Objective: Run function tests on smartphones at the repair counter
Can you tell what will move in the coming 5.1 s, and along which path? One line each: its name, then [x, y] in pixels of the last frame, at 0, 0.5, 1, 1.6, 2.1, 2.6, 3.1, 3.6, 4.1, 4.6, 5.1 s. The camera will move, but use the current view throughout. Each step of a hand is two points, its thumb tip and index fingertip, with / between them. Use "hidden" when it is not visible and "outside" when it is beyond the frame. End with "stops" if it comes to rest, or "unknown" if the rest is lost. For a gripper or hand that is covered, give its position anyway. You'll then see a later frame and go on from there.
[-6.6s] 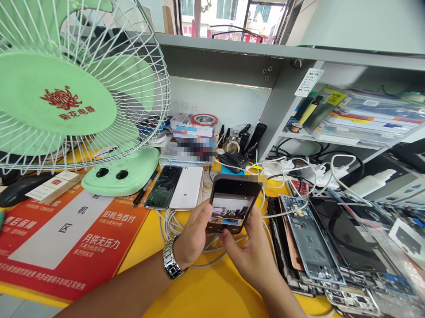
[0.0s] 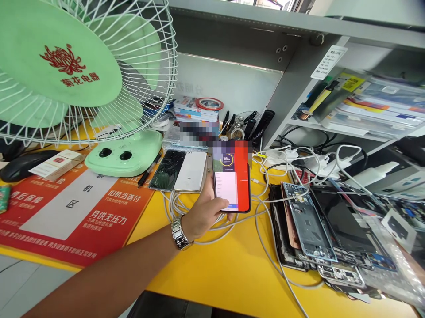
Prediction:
black smartphone with lit screen: [232, 178] [232, 178] [237, 182] [241, 189] [241, 189] [241, 189] [244, 195] [252, 204] [243, 193] stops
left hand: [232, 200]/[228, 177] [230, 202]/[230, 179] [232, 203]/[229, 173] [232, 199]/[236, 180] [235, 199]/[240, 182] [235, 198]/[240, 183] [237, 202]/[243, 186] [244, 213]/[250, 194] [235, 201]/[240, 185] [232, 202]/[236, 184] [233, 201]/[237, 181]

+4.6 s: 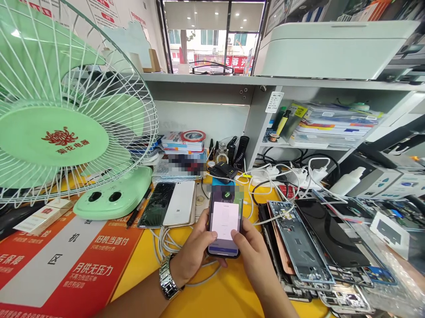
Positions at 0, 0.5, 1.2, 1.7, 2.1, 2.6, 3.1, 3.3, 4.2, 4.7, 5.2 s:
black smartphone with lit screen: [225, 220] [225, 221] [224, 224] [218, 220] [218, 225] [210, 216] [209, 217] [211, 220] [211, 222] [219, 221] [219, 221]
white charging cable: [266, 279] [266, 279] [266, 279] [266, 279] [263, 276] [259, 270] [255, 268] [254, 265] [257, 260] stops
left hand: [217, 231]/[221, 211] [218, 231]/[221, 208] [219, 237]/[221, 209] [210, 228]/[215, 201] [206, 215]/[224, 204] [195, 204]/[219, 202] [194, 204]/[223, 208] [192, 207]/[222, 210] [195, 206]/[228, 215] [220, 252]/[224, 204] [212, 252]/[223, 203]
right hand: [232, 229]/[226, 222] [231, 230]/[227, 222] [240, 219]/[228, 218] unknown

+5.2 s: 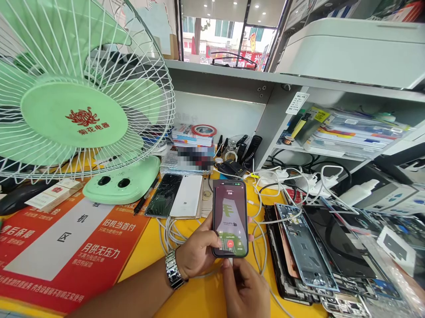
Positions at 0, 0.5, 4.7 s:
left hand: [223, 248]/[235, 201] [241, 248]/[238, 215] [218, 216]/[211, 199]
right hand: [226, 261]/[222, 274] [226, 260]/[223, 276] [244, 196]/[227, 201]

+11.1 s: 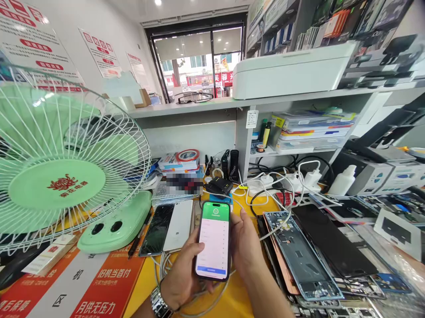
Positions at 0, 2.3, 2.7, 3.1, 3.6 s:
black smartphone with lit screen: [214, 240] [44, 304] [39, 302] [37, 302] [38, 298]
left hand: [204, 241]/[210, 222] [56, 298]/[53, 266] [52, 295]/[51, 265] [53, 293]/[54, 268] [44, 302]/[41, 276]
right hand: [237, 206]/[217, 210] [227, 216]/[218, 220] stops

